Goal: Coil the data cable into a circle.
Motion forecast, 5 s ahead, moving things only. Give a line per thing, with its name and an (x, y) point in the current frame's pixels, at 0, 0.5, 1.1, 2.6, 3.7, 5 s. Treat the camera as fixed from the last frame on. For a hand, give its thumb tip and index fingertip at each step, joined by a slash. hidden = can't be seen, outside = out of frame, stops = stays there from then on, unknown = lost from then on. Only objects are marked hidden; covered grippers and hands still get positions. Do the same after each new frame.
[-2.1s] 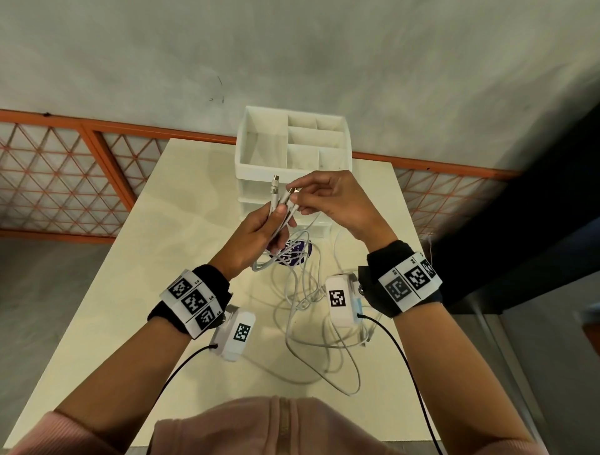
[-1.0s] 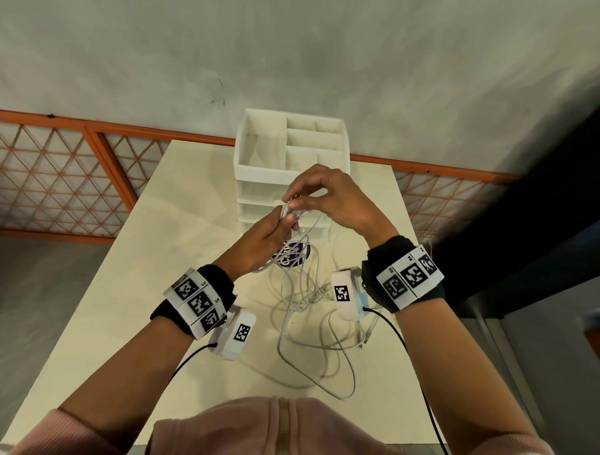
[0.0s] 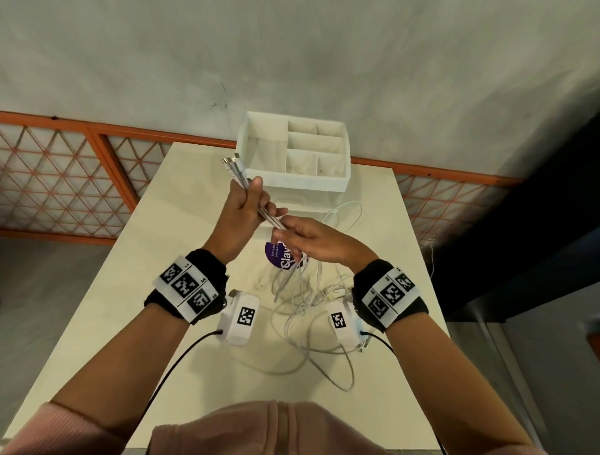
white data cable bundle: (279, 228) (278, 229) (287, 231) (305, 196) (305, 177) (256, 154)
left hand: (259, 177)/(260, 189) (260, 202)/(227, 178) (277, 228)/(275, 245) (223, 177)/(220, 205) (237, 166)/(240, 206) (251, 119)/(261, 142)
right hand: (274, 232)/(273, 242) (280, 224)/(281, 241) (285, 228)/(279, 233) (355, 250)/(360, 230) (323, 209)/(332, 227) (344, 233)/(350, 210)

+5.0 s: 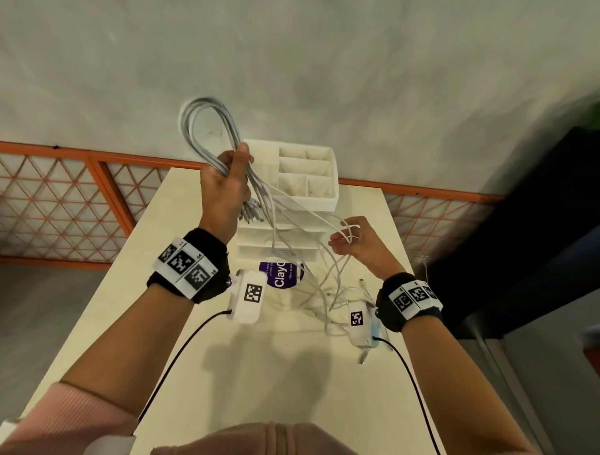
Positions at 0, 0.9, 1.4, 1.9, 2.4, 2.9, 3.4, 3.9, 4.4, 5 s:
white data cable bundle: (248, 178) (261, 190) (301, 204) (291, 202) (288, 203) (297, 219) (291, 205) (287, 232) (249, 210) (255, 243)
left hand: (243, 148)/(252, 167) (261, 152)/(265, 173) (308, 247)/(298, 241) (264, 196)/(255, 223) (250, 186)/(233, 210) (279, 203)/(257, 224) (276, 203)/(276, 223) (295, 219)/(299, 238) (235, 179)/(241, 195) (233, 184)/(240, 208)
right hand: (334, 250)/(339, 228) (337, 273)/(344, 232) (302, 213)/(298, 221) (309, 185)/(289, 223) (301, 201)/(275, 220) (295, 205)/(296, 230) (298, 194)/(283, 202) (286, 193)/(270, 205) (268, 229)/(260, 243) (295, 260)/(287, 273)

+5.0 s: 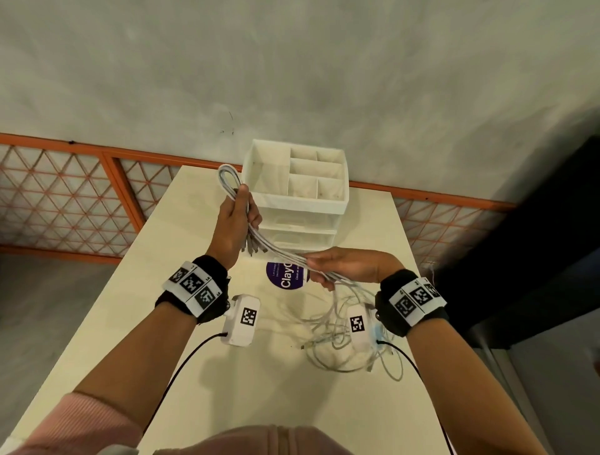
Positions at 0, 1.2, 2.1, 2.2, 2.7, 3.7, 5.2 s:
white data cable bundle: (264, 243) (292, 237) (296, 232) (290, 232) (304, 242) (301, 229) (268, 227)
left hand: (244, 184)/(251, 208) (297, 204)/(293, 230) (304, 210)/(302, 235) (302, 211)/(301, 235) (297, 208)/(316, 261) (319, 230)/(313, 240) (259, 184)/(268, 197)
right hand: (303, 261)/(295, 274) (308, 228)/(306, 231) (302, 227)/(312, 215) (310, 223)/(324, 224) (300, 206)/(308, 202) (317, 201)/(310, 205) (281, 263)/(270, 230)

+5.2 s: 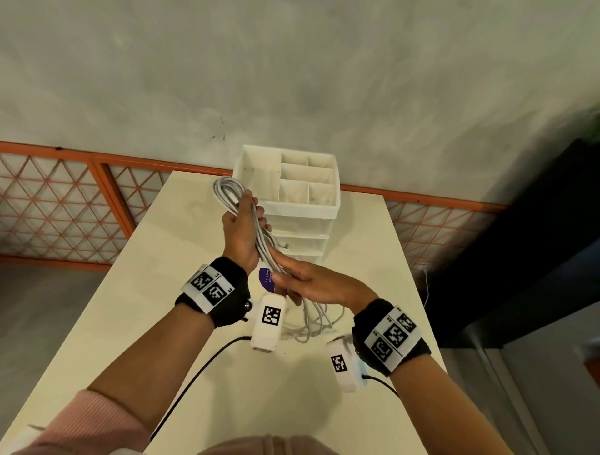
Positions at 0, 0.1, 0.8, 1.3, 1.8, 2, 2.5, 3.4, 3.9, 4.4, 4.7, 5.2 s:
white data cable bundle: (258, 235) (254, 235) (257, 251) (282, 241) (284, 253) (280, 259) (295, 264) (292, 251) (289, 254) (285, 251) (286, 255) (293, 249)
left hand: (249, 191)/(257, 204) (241, 191)/(248, 205) (258, 204)/(261, 222) (298, 217)/(308, 237) (302, 237)/(297, 260) (302, 238)/(296, 264) (325, 270)/(302, 279) (303, 233)/(301, 254) (305, 244)/(315, 236) (297, 234)/(311, 236) (300, 241)/(305, 230) (312, 240)/(312, 248)
right hand: (272, 271)/(260, 238) (283, 273)/(268, 240) (305, 286)/(289, 269) (296, 253)/(310, 227) (301, 265)/(314, 246) (309, 252)/(321, 261) (293, 230)/(316, 249) (313, 227)/(301, 231) (306, 244)/(294, 216) (303, 240)/(289, 219) (303, 243)/(298, 219) (275, 280)/(270, 265)

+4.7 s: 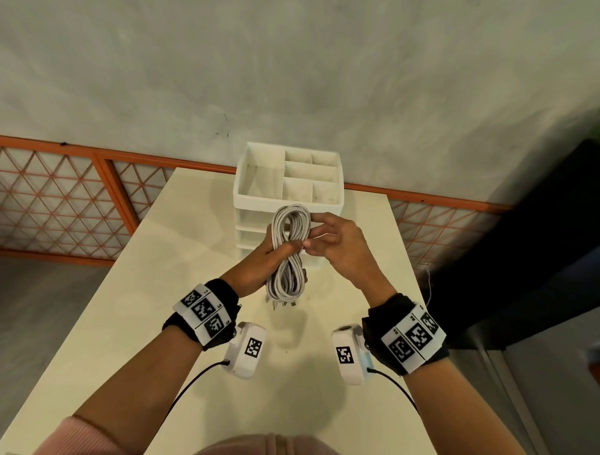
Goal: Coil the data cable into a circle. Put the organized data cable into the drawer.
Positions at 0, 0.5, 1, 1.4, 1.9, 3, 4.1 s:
white data cable bundle: (289, 253) (296, 248) (293, 256) (286, 263) (292, 273) (313, 273) (287, 249)
clear plastic drawer: (255, 239) (255, 239) (255, 239) (255, 239) (255, 239) (255, 239) (271, 224)
left hand: (303, 240)/(308, 228) (315, 239)/(316, 247) (314, 254)/(315, 250) (292, 209)/(284, 231) (286, 215)/(286, 232) (274, 236)/(293, 249) (272, 263)/(287, 269)
right hand: (306, 242)/(302, 218) (278, 278)/(273, 263) (278, 290)/(277, 274) (287, 297)/(290, 289) (294, 307)/(300, 303) (312, 294)/(320, 296) (286, 263)/(288, 260)

